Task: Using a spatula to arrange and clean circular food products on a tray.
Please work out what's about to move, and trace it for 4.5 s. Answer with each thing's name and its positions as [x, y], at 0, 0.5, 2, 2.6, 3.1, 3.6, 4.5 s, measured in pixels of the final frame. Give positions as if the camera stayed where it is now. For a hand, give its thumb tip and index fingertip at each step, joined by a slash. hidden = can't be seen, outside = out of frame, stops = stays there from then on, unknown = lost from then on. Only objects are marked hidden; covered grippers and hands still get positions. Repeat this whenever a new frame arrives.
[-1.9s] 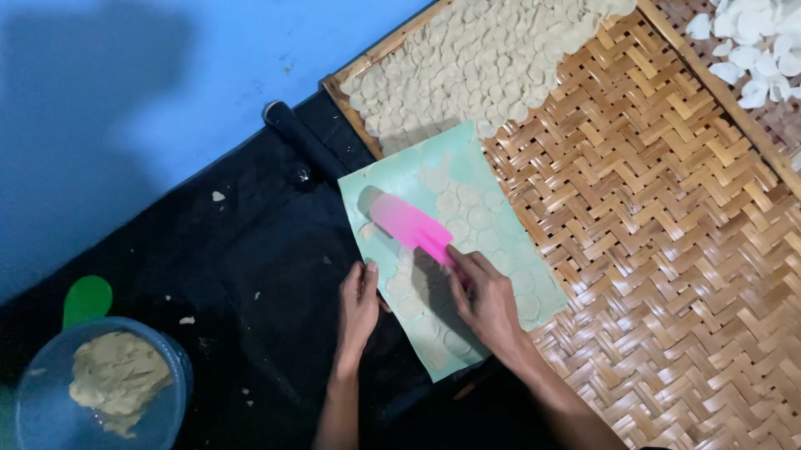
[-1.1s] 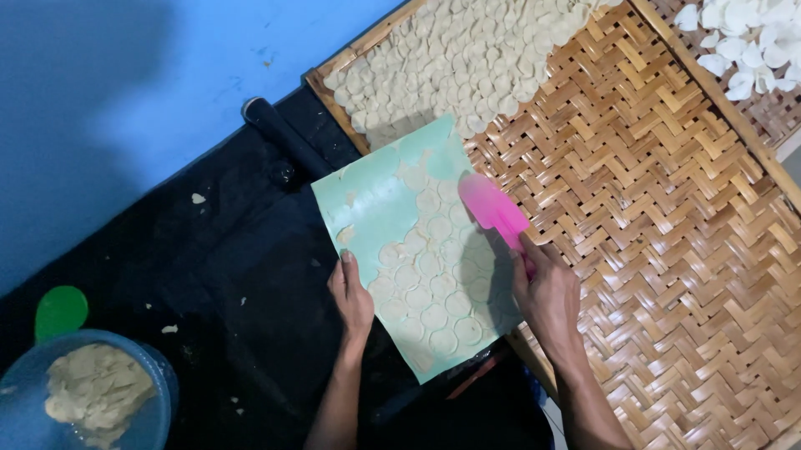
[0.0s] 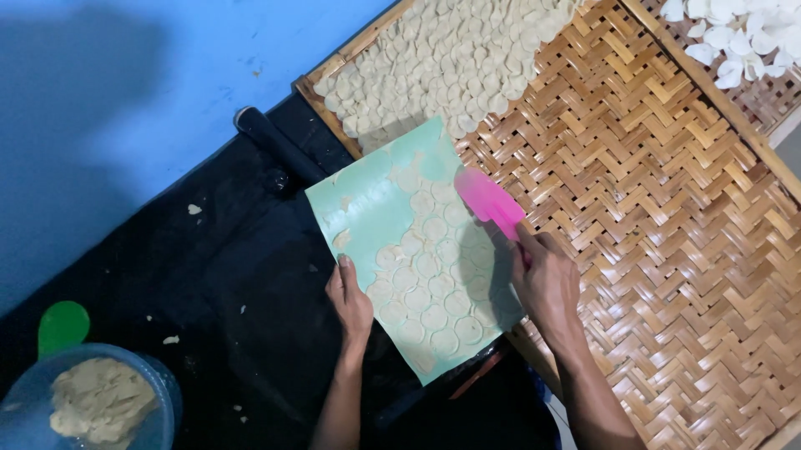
pink spatula: [494, 205] [484, 205] [559, 95] [559, 107] [460, 182] [454, 185] [447, 168]
mint green plastic sheet: [427, 247] [429, 249] [425, 249] [419, 239] stops
round dough piece: [458, 188] [451, 186] [544, 67] [535, 66] stops
left hand: [344, 259]/[359, 260] [345, 260]/[358, 265] [344, 256]/[356, 263] [334, 250]/[347, 240] [333, 240]/[346, 251] stops
right hand: [514, 247]/[517, 228] [506, 242]/[509, 228] [565, 127]/[574, 120] [563, 160]/[574, 138] [484, 225]/[485, 203] [483, 225]/[481, 204] [478, 208]/[476, 186]

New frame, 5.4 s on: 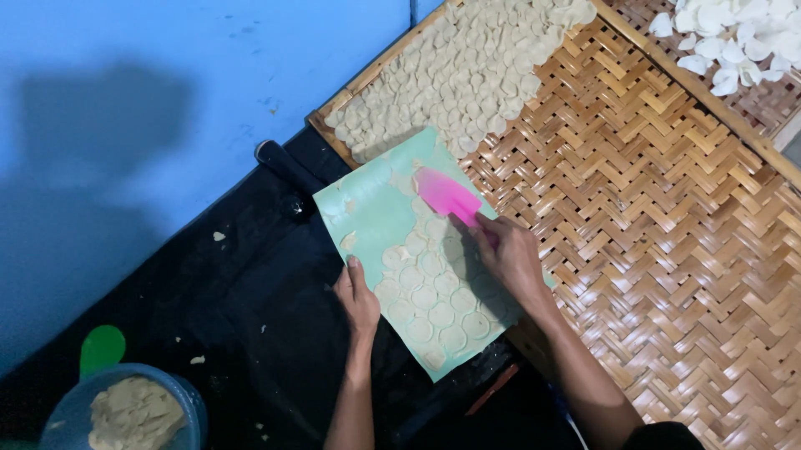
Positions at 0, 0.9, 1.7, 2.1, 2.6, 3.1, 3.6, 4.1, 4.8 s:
pink spatula: [452, 198] [557, 108] [579, 87] [488, 199] [473, 215] [462, 212] [510, 162] [577, 88] [581, 76]
round dough piece: [422, 183] [540, 81] [533, 72] hidden hidden hidden hidden hidden hidden
round dough piece: hidden [424, 202] [426, 202] [423, 203] [425, 205] [428, 196] [485, 137] [560, 61] [552, 60]
right hand: [477, 228]/[479, 216] [567, 146]/[575, 136] [587, 128]/[595, 106] [515, 236]/[518, 221] [501, 247]/[502, 235] [491, 247]/[488, 233] [527, 202]/[530, 190] [587, 130]/[593, 122] [594, 122]/[600, 94]

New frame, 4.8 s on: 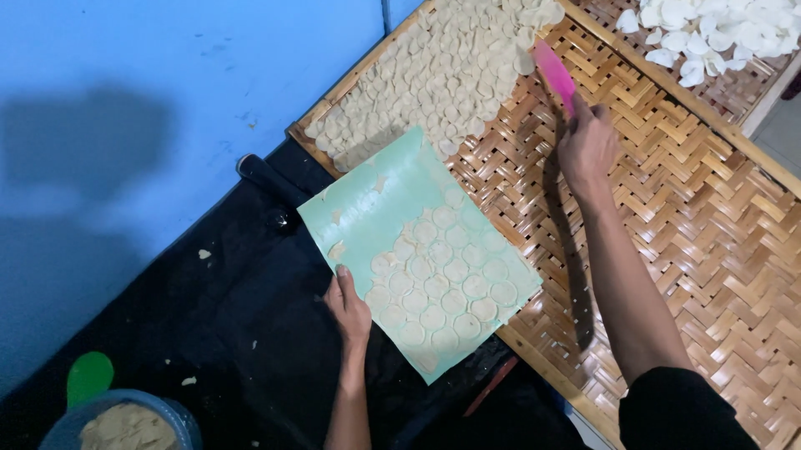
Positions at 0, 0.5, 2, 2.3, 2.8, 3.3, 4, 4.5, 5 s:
pink spatula: [557, 76] [567, 87] [557, 74] [502, 162] [499, 210] [491, 208] [521, 149] [556, 73] [567, 73]
round dough piece: [453, 196] [454, 196] [457, 197] [451, 197] [451, 198] [458, 194] [500, 121] [536, 51] [521, 50]
left hand: [342, 269]/[354, 271] [342, 268]/[353, 276] [343, 268]/[354, 279] [337, 270]/[350, 279] [338, 271]/[349, 281] [337, 271]/[353, 271] [338, 272]/[349, 287] [340, 272]/[354, 271] [339, 273]/[352, 275]
right hand: [572, 122]/[576, 93] [571, 125]/[580, 112] [575, 112]/[580, 89] [530, 200]/[530, 181] [521, 243]/[527, 228] [521, 244]/[522, 228] [540, 191]/[542, 178] [564, 106]/[572, 99] [573, 119]/[581, 100]

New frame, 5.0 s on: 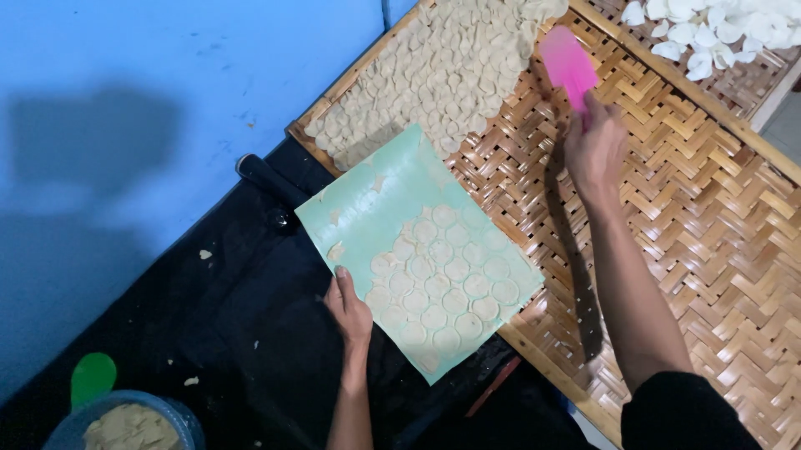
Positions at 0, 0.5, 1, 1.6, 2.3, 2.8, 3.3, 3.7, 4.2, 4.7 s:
pink spatula: [572, 69] [497, 215] [498, 220] [485, 219] [576, 52] [581, 53] [474, 195] [480, 224] [468, 229] [477, 207]
round dough piece: [443, 216] [444, 213] [445, 213] [445, 206] [558, 24] [543, 34] hidden hidden hidden hidden
round dough piece: hidden hidden hidden hidden [429, 232] [427, 230] [426, 230] [425, 231] [430, 227] [439, 202]
right hand: [578, 116]/[587, 96] [530, 247]/[532, 232] [528, 253]/[528, 235] [520, 255]/[518, 236] [583, 93]/[590, 84] [590, 94]/[597, 72] [517, 223]/[512, 209] [517, 256]/[517, 239] [506, 255]/[502, 241] [514, 246]/[509, 229]

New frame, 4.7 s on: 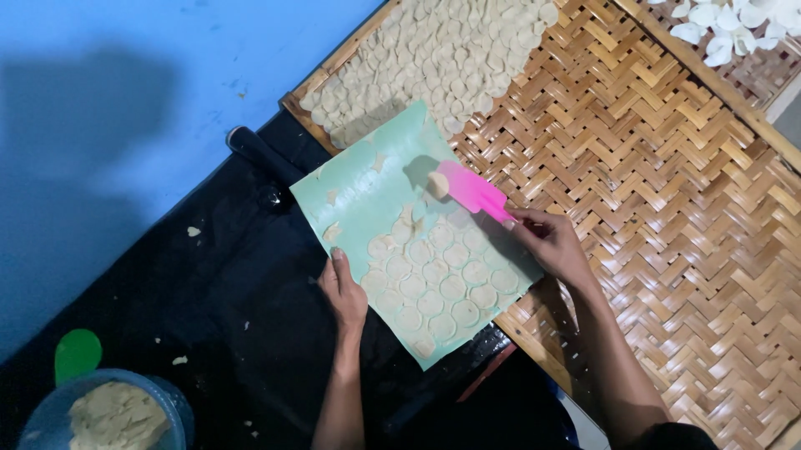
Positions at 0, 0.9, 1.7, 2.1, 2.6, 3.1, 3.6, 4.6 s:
pink spatula: [474, 191] [584, 19] [562, 44] [482, 182] [498, 213] [498, 213] [486, 198] [483, 200]
mint green plastic sheet: [417, 233] [420, 232] [416, 230] [404, 226] stops
round dough piece: [437, 185] outside hidden hidden hidden hidden hidden hidden
round dough piece: hidden hidden hidden [445, 208] [446, 206] [445, 207] [447, 208] [449, 192]
left hand: [337, 253]/[351, 256] [339, 250]/[352, 254] [337, 249]/[349, 255] [324, 250]/[339, 234] stops
right hand: [511, 231]/[506, 214] [592, 62]/[600, 52] [573, 100]/[575, 80] [512, 226]/[514, 206] [529, 252]/[532, 234] [530, 253]/[531, 235] [523, 232]/[520, 214] [528, 230]/[521, 216]

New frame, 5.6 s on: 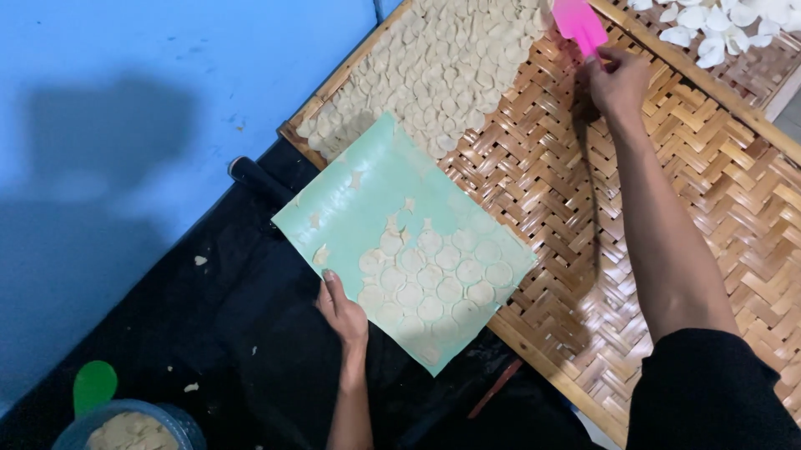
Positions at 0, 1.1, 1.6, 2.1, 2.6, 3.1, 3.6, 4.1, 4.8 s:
pink spatula: [581, 24] [513, 185] [501, 212] [503, 238] [493, 233] [501, 207] [502, 153] [523, 163] [476, 239]
mint green plastic sheet: [405, 243] [407, 250] [406, 259] [407, 271] [412, 274] [412, 271] [414, 276] [413, 279] [386, 213]
round dough piece: hidden hidden hidden [453, 224] [459, 223] [471, 189] [473, 137] [473, 135] hidden
left hand: [328, 274]/[345, 270] [334, 271]/[352, 261] [347, 296]/[364, 289] [351, 315]/[370, 307] [357, 318]/[375, 314] [355, 318]/[372, 309] [356, 316]/[373, 308] [352, 319]/[367, 304] [422, 309]/[428, 296]
right hand: [593, 57]/[601, 45] [537, 224]/[543, 204] [534, 249]/[536, 231] [533, 271]/[537, 259] [527, 264]/[528, 250] [535, 247]/[536, 233] [527, 190]/[532, 177] [537, 207]/[555, 186] [439, 307]/[433, 310]

